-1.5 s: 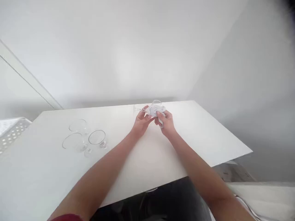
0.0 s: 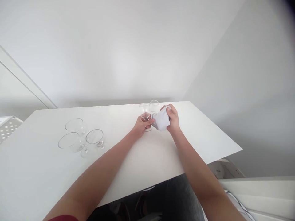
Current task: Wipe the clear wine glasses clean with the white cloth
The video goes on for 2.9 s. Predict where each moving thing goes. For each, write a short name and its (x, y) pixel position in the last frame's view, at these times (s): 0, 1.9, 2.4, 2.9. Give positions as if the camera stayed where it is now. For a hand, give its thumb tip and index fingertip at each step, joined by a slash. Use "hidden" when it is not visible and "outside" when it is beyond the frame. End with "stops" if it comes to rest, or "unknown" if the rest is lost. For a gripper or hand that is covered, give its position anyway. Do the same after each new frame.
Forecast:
white cloth: (161, 119) (168, 123) (178, 112) (187, 101)
right hand: (168, 107)/(166, 112) (169, 113)/(173, 117) unknown

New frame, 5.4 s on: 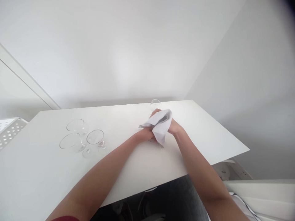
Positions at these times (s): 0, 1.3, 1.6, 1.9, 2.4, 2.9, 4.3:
white cloth: (160, 125) (153, 123) (155, 118) (168, 114) (161, 117) (154, 118) (155, 115)
clear wine glass: (155, 128) hidden (149, 119) (147, 118) (146, 117) (152, 124) (150, 117)
right hand: (155, 125)/(155, 120) (148, 129)/(148, 115) (153, 117)/(154, 117) (172, 105)/(172, 110) (161, 115)/(162, 116) (162, 111)/(152, 109) (156, 116)/(155, 109)

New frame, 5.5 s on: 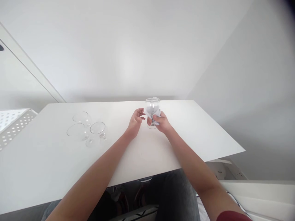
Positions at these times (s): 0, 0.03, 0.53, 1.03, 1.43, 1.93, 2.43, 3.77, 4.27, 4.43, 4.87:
white cloth: (153, 115) (150, 116) (141, 121) (143, 117) (143, 120) (143, 116) (152, 112) (150, 114) (149, 116) (151, 118) (148, 117)
clear wine glass: (153, 110) (150, 113) (137, 119) (138, 114) (138, 114) (138, 112) stops
left hand: (139, 118)/(144, 110) (138, 118)/(144, 110) (137, 113)/(137, 112) unknown
right hand: (153, 116)/(151, 119) (151, 119)/(149, 122) (138, 127)/(140, 128) (145, 122)/(145, 119) (139, 122)/(141, 123) (139, 121)/(142, 121) (152, 116)/(149, 106) (146, 114)/(147, 115) (144, 116)/(147, 117) (147, 115)/(149, 118) (144, 116)/(147, 119)

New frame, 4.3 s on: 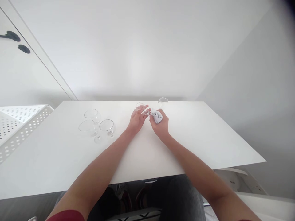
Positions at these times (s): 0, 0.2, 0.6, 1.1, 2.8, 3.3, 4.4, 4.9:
white cloth: (157, 116) (158, 118) (156, 117) (157, 122) hidden (172, 115) (173, 116) (152, 126)
clear wine glass: (144, 111) (146, 112) (144, 111) (144, 112) hidden (174, 105) (173, 105) (172, 104)
left hand: (141, 107)/(144, 107) (142, 108)/(146, 108) (140, 106)/(144, 107) (139, 106)/(144, 106) (136, 107)/(144, 110) (137, 107)/(145, 112) (141, 108)/(144, 114) unknown

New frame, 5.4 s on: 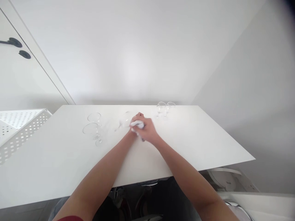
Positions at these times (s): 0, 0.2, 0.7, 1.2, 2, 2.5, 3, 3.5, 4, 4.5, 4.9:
white cloth: (137, 126) (150, 118) (144, 122) (134, 118) (138, 117) (139, 120) (139, 118) (142, 115) (142, 114) (143, 115) (143, 119)
clear wine glass: (125, 122) (144, 108) (133, 114) (128, 114) (135, 111) stops
left hand: (139, 112)/(142, 116) (141, 113)/(141, 111) (128, 109)/(131, 112) (128, 109)/(132, 113) (133, 108)/(136, 108) (135, 109)/(138, 107) (134, 108)/(140, 110) (137, 109)/(140, 108) (137, 108)/(143, 108) stops
right hand: (133, 125)/(133, 125) (148, 111)/(149, 113) (146, 114)/(145, 114) (135, 124)/(131, 117) (137, 121)/(135, 112) (136, 122)/(136, 111) (138, 121)/(136, 113) (140, 118)/(139, 111) (141, 119)/(139, 112) stops

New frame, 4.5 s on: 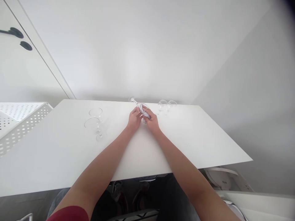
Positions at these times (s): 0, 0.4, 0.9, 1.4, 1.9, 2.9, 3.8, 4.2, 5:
white cloth: (144, 112) (144, 116) (145, 115) (146, 114) (146, 116) (155, 108) (147, 113) (153, 112) (148, 122)
clear wine glass: (139, 107) (138, 108) (139, 107) (139, 108) (138, 111) (142, 111) (133, 110) (146, 115) (148, 125)
left hand: (138, 106)/(143, 107) (139, 106)/(143, 107) (137, 106)/(141, 105) (139, 107)/(140, 104) (135, 105)/(137, 108) (149, 113)/(147, 113) (140, 106)/(138, 109) (156, 124)/(151, 124) (154, 135)/(149, 131)
right hand: (142, 116)/(141, 109) (143, 115)/(141, 109) (144, 115)/(142, 110) (146, 114)/(145, 110) (147, 113)/(146, 114) (155, 113)/(154, 102) (153, 110)/(151, 111) (164, 104)/(155, 110) (146, 124)/(145, 121)

